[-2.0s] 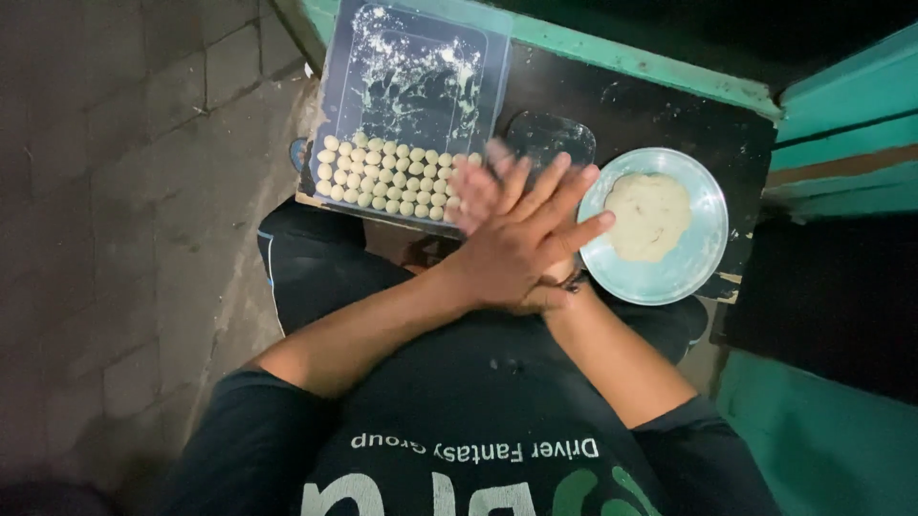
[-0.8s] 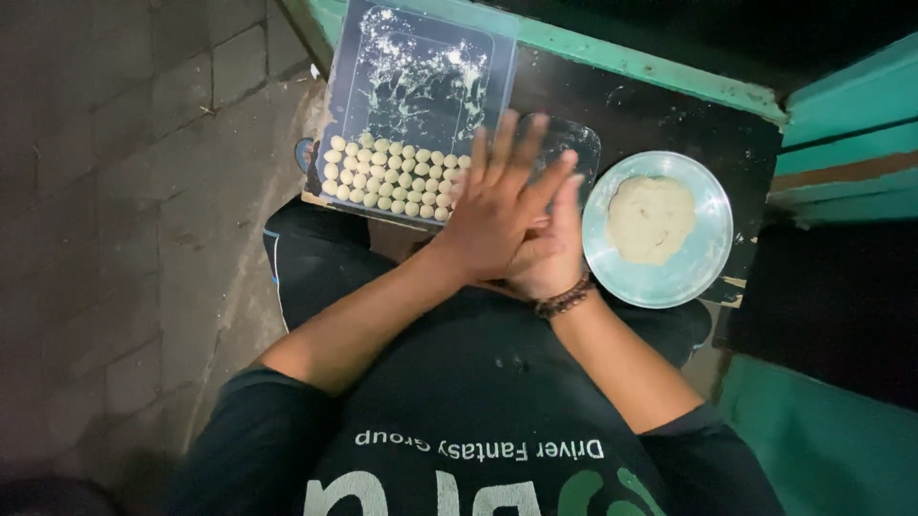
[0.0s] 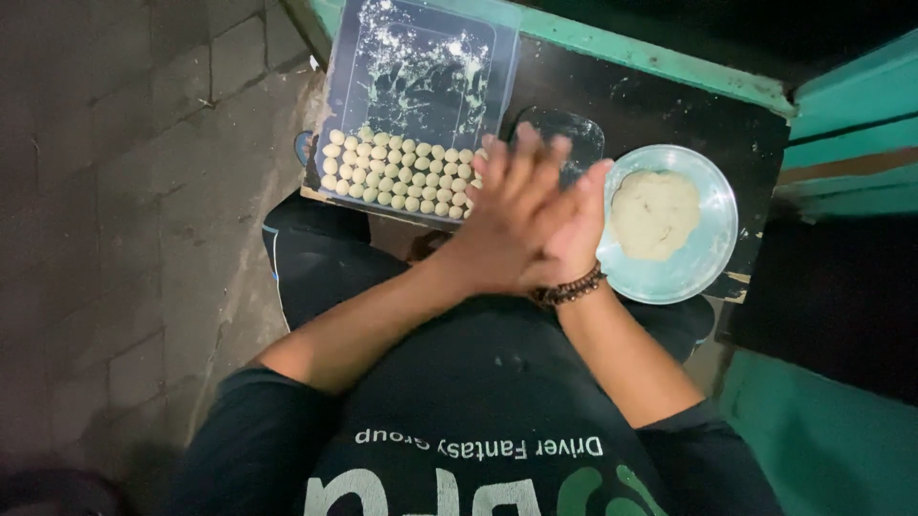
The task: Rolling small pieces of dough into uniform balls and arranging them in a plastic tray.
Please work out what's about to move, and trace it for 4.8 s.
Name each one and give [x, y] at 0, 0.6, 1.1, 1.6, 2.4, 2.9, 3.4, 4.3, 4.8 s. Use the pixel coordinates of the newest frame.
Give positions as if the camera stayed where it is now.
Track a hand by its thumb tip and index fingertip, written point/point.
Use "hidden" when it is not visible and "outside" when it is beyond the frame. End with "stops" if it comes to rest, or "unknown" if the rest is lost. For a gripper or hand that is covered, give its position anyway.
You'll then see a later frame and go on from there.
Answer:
left hand: [555, 262]/[572, 168] [553, 233]/[552, 129] [528, 218]/[525, 197] [356, 121]/[364, 114] [356, 129]/[354, 125] [420, 180]/[423, 168] [472, 266]/[472, 258] stops
right hand: [595, 207]/[554, 158] [512, 212]/[496, 180] [547, 173]/[493, 163] [588, 181]/[544, 173] [704, 238]/[699, 235] [645, 205]/[651, 199] [664, 196]/[659, 186] [667, 189]/[669, 189] [655, 191]/[654, 194]

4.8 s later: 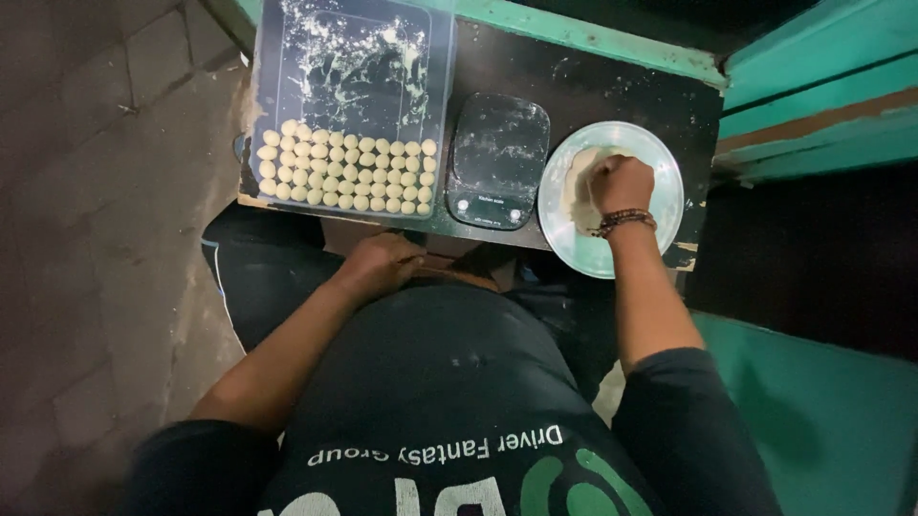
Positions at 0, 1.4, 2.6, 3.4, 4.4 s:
small round dough ball: hidden [602, 177] [505, 165] [505, 165] [429, 169]
left hand: [425, 263]/[427, 254] [426, 260]/[428, 252] [423, 260]/[425, 253] [425, 259]/[426, 252] [443, 165]/[449, 131]
right hand: [605, 166]/[604, 169] [603, 164]/[609, 161] [537, 168]/[538, 166] [557, 161]/[551, 160] [433, 189]/[417, 196]

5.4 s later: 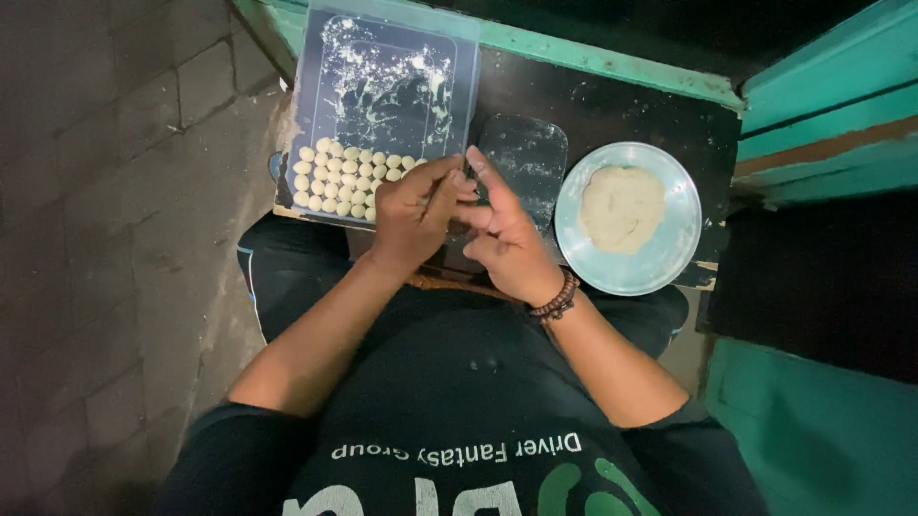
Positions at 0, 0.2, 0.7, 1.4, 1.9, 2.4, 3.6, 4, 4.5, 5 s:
left hand: [463, 173]/[463, 153] [451, 172]/[454, 153] [526, 247]/[531, 157] [544, 282]/[552, 171] [540, 284]/[556, 172] [538, 257]/[538, 150] [554, 291]/[572, 195] [548, 267]/[557, 174] [537, 245]/[534, 145] [552, 290]/[565, 184]
right hand: [467, 240]/[471, 153] [462, 246]/[463, 155] [517, 175]/[482, 126] [558, 162]/[482, 145] [561, 168]/[473, 174] [551, 174]/[462, 141] [567, 150]/[498, 126] [560, 163]/[492, 130] [568, 154]/[477, 167] [555, 161]/[474, 149]

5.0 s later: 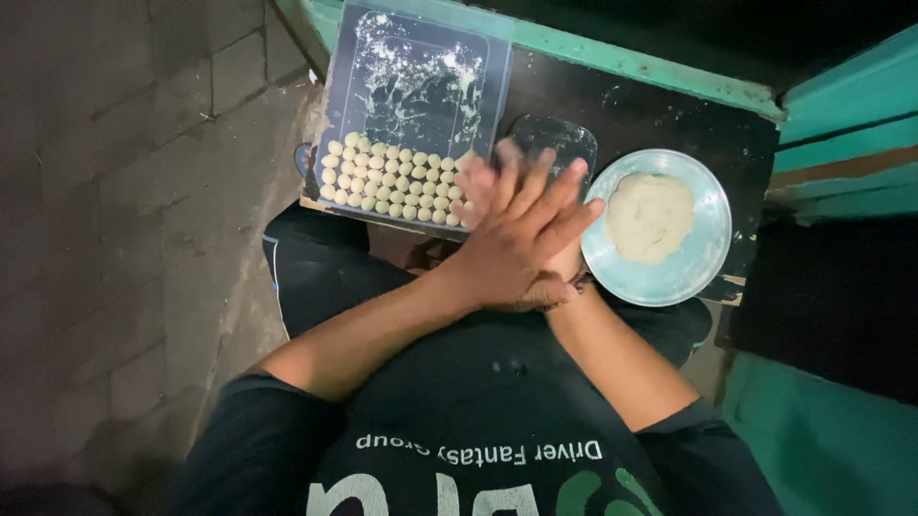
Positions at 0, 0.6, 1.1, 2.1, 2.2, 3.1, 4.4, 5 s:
small round dough ball: hidden hidden hidden [501, 209] [488, 198] [339, 139] stops
left hand: [576, 299]/[596, 193] [559, 239]/[562, 151] [559, 270]/[575, 173] [506, 215]/[505, 207] [490, 207]/[489, 192] [340, 135]/[341, 133] [470, 279]/[473, 269] [465, 281]/[467, 276]
right hand: [589, 170]/[507, 154] [587, 215]/[558, 162] [572, 173]/[510, 171] [541, 174]/[491, 158] [541, 173]/[498, 151] [636, 221]/[611, 212] [658, 194]/[654, 189] [636, 200]/[636, 195]

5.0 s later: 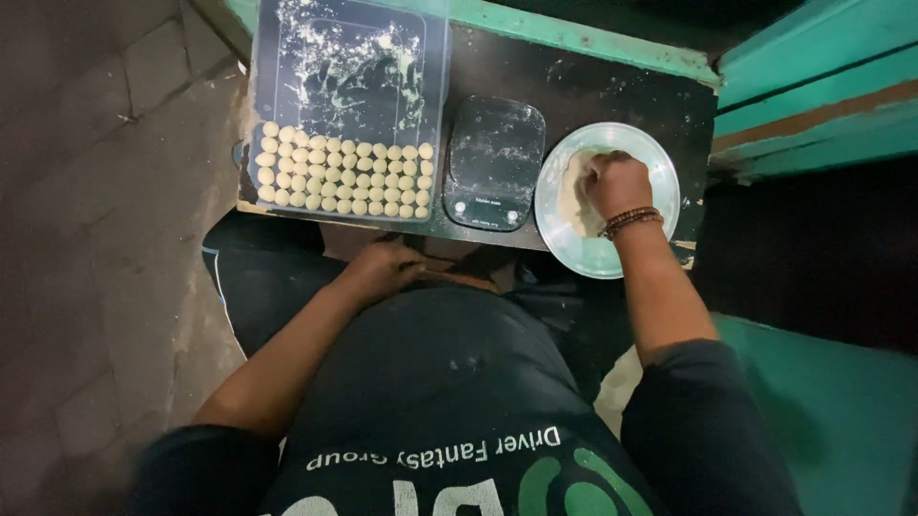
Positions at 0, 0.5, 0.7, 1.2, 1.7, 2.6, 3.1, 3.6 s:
small pinch of dough: hidden hidden hidden hidden hidden hidden [615, 155] [506, 171]
right hand: [589, 172]/[589, 167] [607, 166]/[607, 162] [599, 166]/[604, 169] [628, 166]/[618, 158] [600, 169]/[601, 167] [600, 178]/[605, 169] [612, 157]/[615, 155] [515, 174]/[514, 161]

